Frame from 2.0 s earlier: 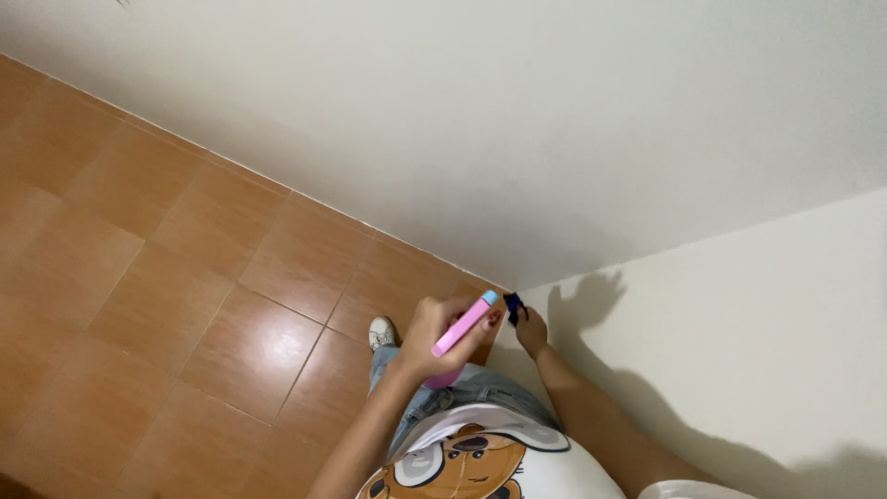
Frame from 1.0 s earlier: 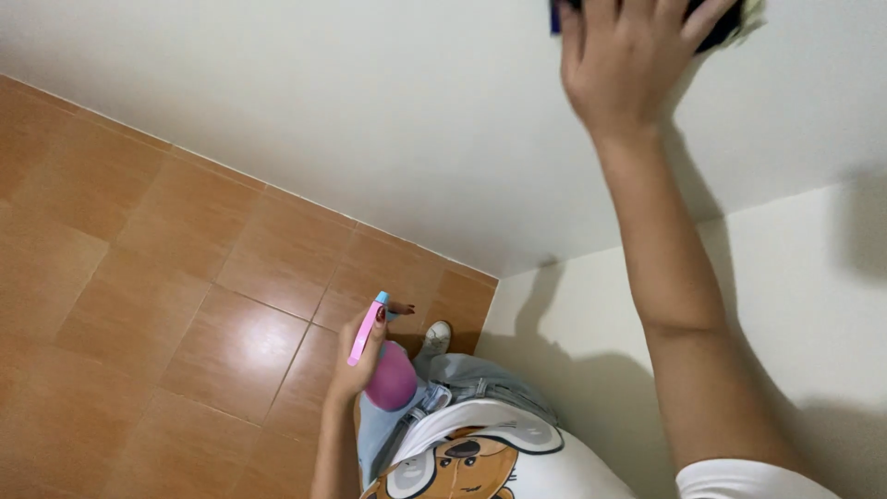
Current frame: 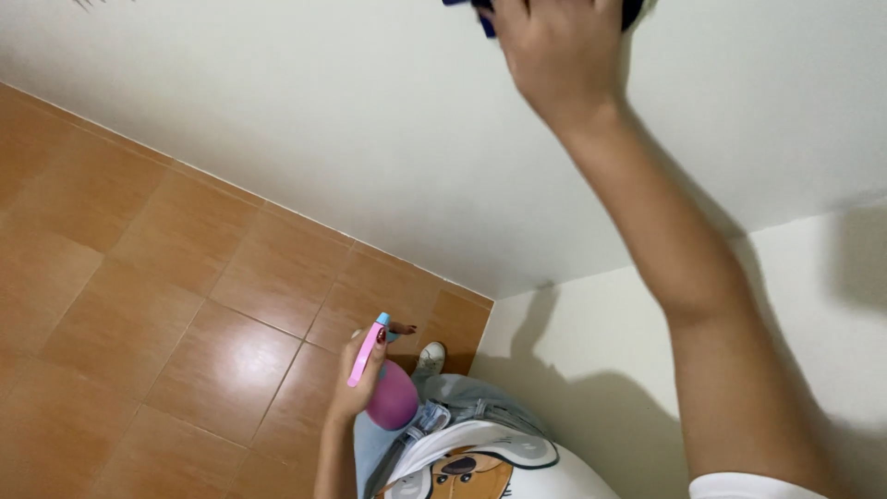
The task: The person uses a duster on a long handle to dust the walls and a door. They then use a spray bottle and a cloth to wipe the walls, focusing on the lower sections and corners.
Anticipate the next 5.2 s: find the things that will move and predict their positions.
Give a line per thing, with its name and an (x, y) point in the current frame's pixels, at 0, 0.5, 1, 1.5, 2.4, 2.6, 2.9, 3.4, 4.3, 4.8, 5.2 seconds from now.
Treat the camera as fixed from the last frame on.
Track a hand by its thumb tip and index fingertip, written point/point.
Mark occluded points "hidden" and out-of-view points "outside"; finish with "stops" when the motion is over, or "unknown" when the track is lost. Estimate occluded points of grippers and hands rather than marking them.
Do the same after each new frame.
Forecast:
pink and blue spray bottle: (384, 381) (368, 403) (380, 386) (387, 390) (420, 369) (414, 367) (431, 356) (423, 357) (403, 370) (408, 367) (407, 380)
dark layered cleaning cloth: (547, 8) (488, 225) (598, 36) (519, 231) (554, 247) (579, 237) (737, 149) (640, 213) (851, 69) (609, 214) (566, 125)
left hand: (385, 337)/(401, 330) (361, 359)/(373, 351) (375, 339)/(396, 334) (378, 346)/(389, 355) (435, 330)/(447, 326) (424, 323)/(437, 320) (437, 316)/(451, 310) (439, 316)/(450, 316) (394, 321)/(405, 329) (403, 323)/(419, 320) (393, 334)/(413, 330)
right hand: (490, 28)/outside (495, 232)/(465, 218) (552, 58)/(568, 4) (531, 244)/(506, 225) (593, 240)/(608, 260) (615, 236)/(611, 245) (719, 144)/(769, 189) (621, 206)/(673, 229) (772, 81)/outside (582, 203)/(637, 210) (521, 135)/(550, 100)

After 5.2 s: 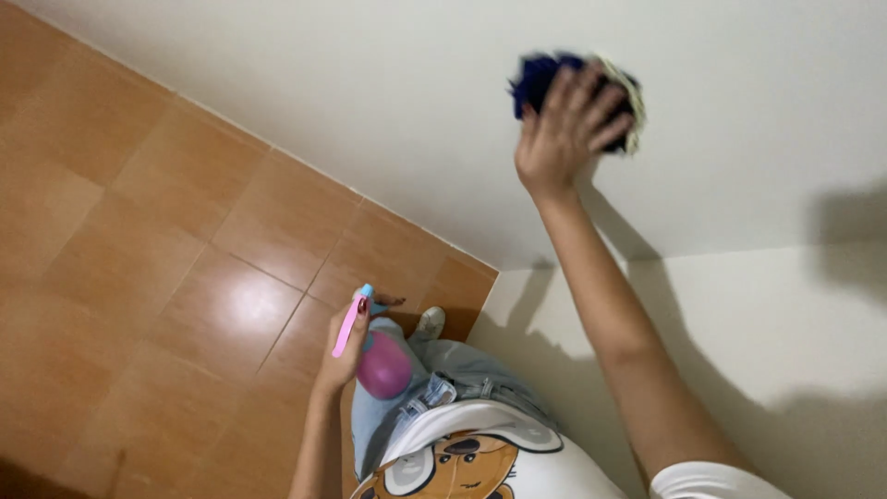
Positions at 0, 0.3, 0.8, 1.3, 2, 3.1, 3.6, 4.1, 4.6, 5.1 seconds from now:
pink and blue spray bottle: (374, 353) (352, 362) (366, 361) (410, 322) (400, 338) (385, 387) (389, 410) (358, 432) (380, 440) (387, 425)
dark layered cleaning cloth: (577, 104) (438, 111) (571, 235) (579, 233) (586, 238) (446, 193) (528, 252) (404, 187) (538, 248) (532, 237)
left hand: (364, 305)/(386, 302) (331, 327)/(355, 313) (349, 316)/(363, 318) (397, 259)/(417, 282) (446, 284)/(433, 307) (366, 325)/(390, 337) (364, 354)/(387, 359) (311, 383)/(345, 378) (333, 399)/(367, 392) (342, 380)/(373, 377)
right hand: (527, 109)/(564, 73) (434, 129)/(404, 101) (582, 249)/(561, 232) (584, 250)/(570, 236) (586, 254)/(576, 243) (458, 208)/(426, 193) (537, 255)/(507, 252) (432, 208)/(391, 191) (553, 266)/(530, 253) (548, 249)/(515, 239)

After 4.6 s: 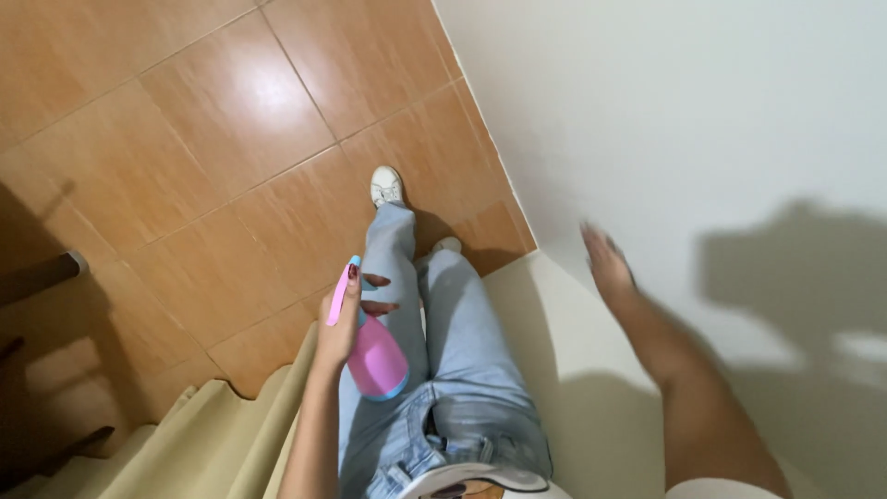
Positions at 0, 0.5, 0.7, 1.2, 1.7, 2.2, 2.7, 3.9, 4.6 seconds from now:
pink and blue spray bottle: (369, 341) (378, 327) (380, 325) (385, 319) (389, 336) (390, 336) (409, 308) (459, 307) (398, 279)
dark layered cleaning cloth: (604, 251) (620, 243) (638, 282) (539, 13) (609, 303) (524, 71) (622, 293) outside hidden
left hand: (350, 274)/(378, 283) (364, 257)/(388, 269) (366, 255)/(391, 269) (371, 257)/(388, 258) (345, 271)/(374, 277) (340, 275)/(366, 276) (360, 243)/(381, 235) (454, 154)/(515, 196) (465, 166)/(495, 195)
right hand: (603, 277)/(592, 249) (624, 266)/(602, 232) (637, 303)/(621, 272) (526, 52)/(519, 2) (599, 318)/(593, 291) (525, 113)/(513, 66) (614, 313)/(616, 286) unknown

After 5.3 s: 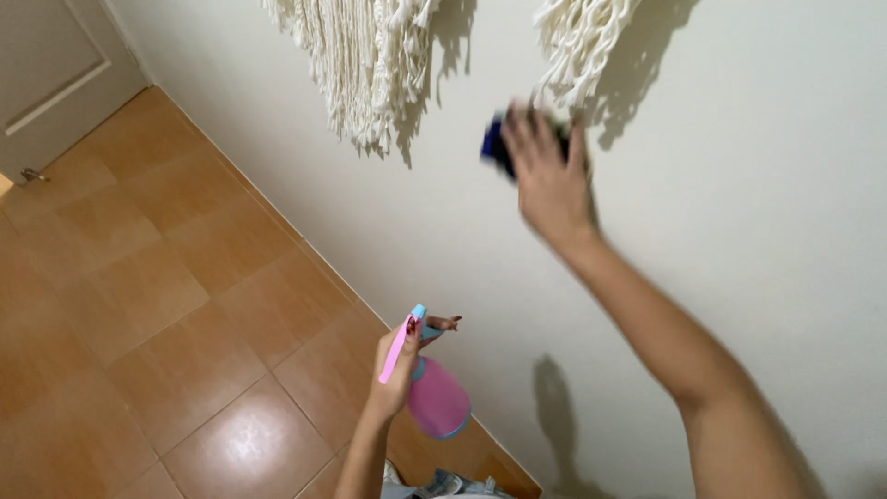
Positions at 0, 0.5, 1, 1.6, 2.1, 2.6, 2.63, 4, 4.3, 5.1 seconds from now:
pink and blue spray bottle: (430, 384) (434, 396) (416, 394) (402, 399) (423, 423) (437, 402) (439, 401) (401, 448) (416, 413) (386, 478)
dark layered cleaning cloth: (527, 144) (496, 217) (499, 219) (502, 220) (501, 200) (589, 126) (624, 103) (502, 352) (534, 400) (436, 240)
left hand: (408, 328)/(446, 326) (409, 332)/(447, 337) (379, 340)/(410, 334) (363, 345)/(398, 338) (390, 360)/(429, 358) (410, 342)/(450, 345) (415, 340)/(456, 345) (344, 395)/(381, 386) (361, 365)/(390, 366) (325, 456)/(346, 442)
right hand: (528, 174)/(506, 124) (505, 228)/(482, 198) unknown

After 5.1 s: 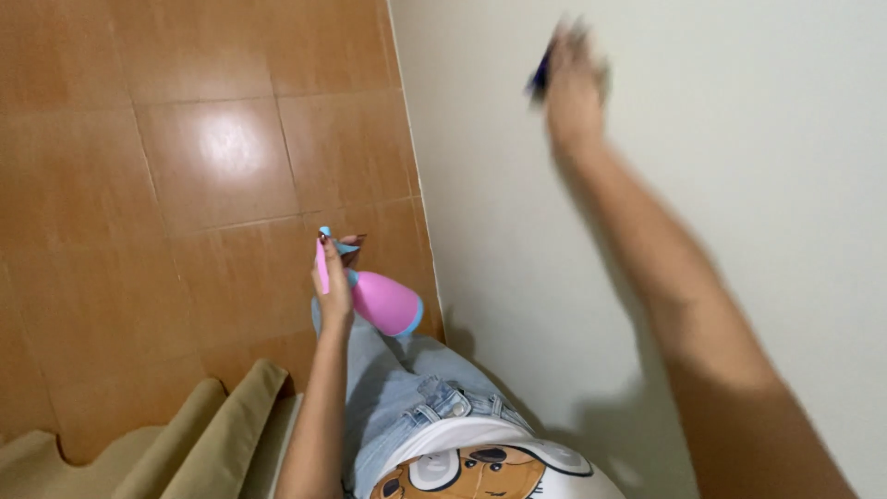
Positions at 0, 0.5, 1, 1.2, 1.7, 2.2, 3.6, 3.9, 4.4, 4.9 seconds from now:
pink and blue spray bottle: (374, 295) (360, 317) (363, 320) (353, 333) (359, 348) (351, 327) (386, 286) (388, 284) (384, 277) (377, 244)
dark layered cleaning cloth: (563, 72) (514, 257) (519, 146) (576, 14) (501, 313) (533, 8) (452, 238) (466, 263) (477, 108) (487, 240)
left hand: (324, 244)/(350, 240) (312, 267)/(339, 262) (321, 267)/(346, 266) (312, 279)/(338, 276) (304, 301)/(329, 292) (283, 291)/(306, 278) (337, 260)/(361, 253) (335, 259)/(356, 251) (326, 258)/(346, 249) (312, 222)/(334, 213)
right hand: (567, 91)/(565, 63) (533, 276)/(511, 246) (527, 161)/(516, 123) (566, 35)/outside (501, 322)/(492, 299) (525, 31)/outside (447, 249)/(448, 221) (466, 266)/(464, 247) (475, 125)/(472, 94) (483, 247)/(481, 225)

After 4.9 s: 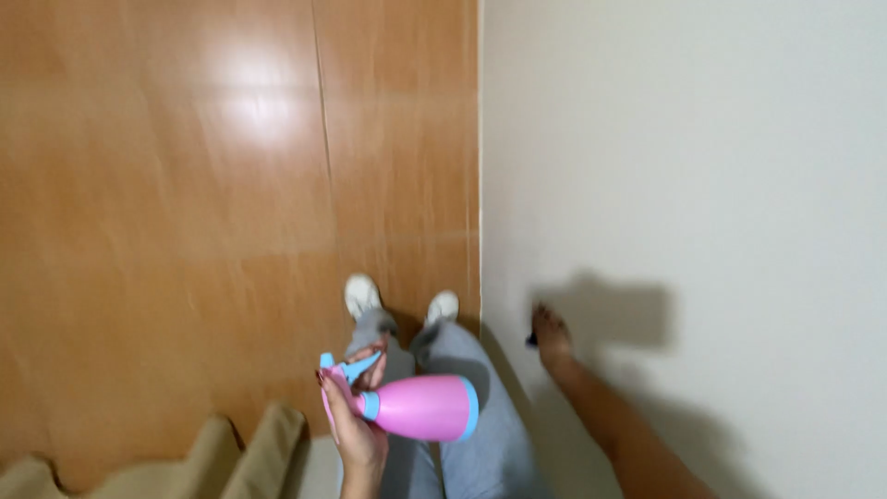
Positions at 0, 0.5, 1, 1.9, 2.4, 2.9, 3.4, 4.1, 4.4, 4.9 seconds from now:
pink and blue spray bottle: (407, 406) (369, 464) outside outside outside outside outside hidden hidden hidden
dark layered cleaning cloth: (542, 328) outside (751, 471) (674, 484) outside outside outside outside outside outside
left hand: (322, 381)/(355, 353) (271, 411)/(317, 379) (306, 496)/(353, 457) outside outside outside outside unknown
right hand: (537, 337)/(536, 310) outside outside/(748, 448) (658, 496)/(663, 451) outside outside outside outside outside outside

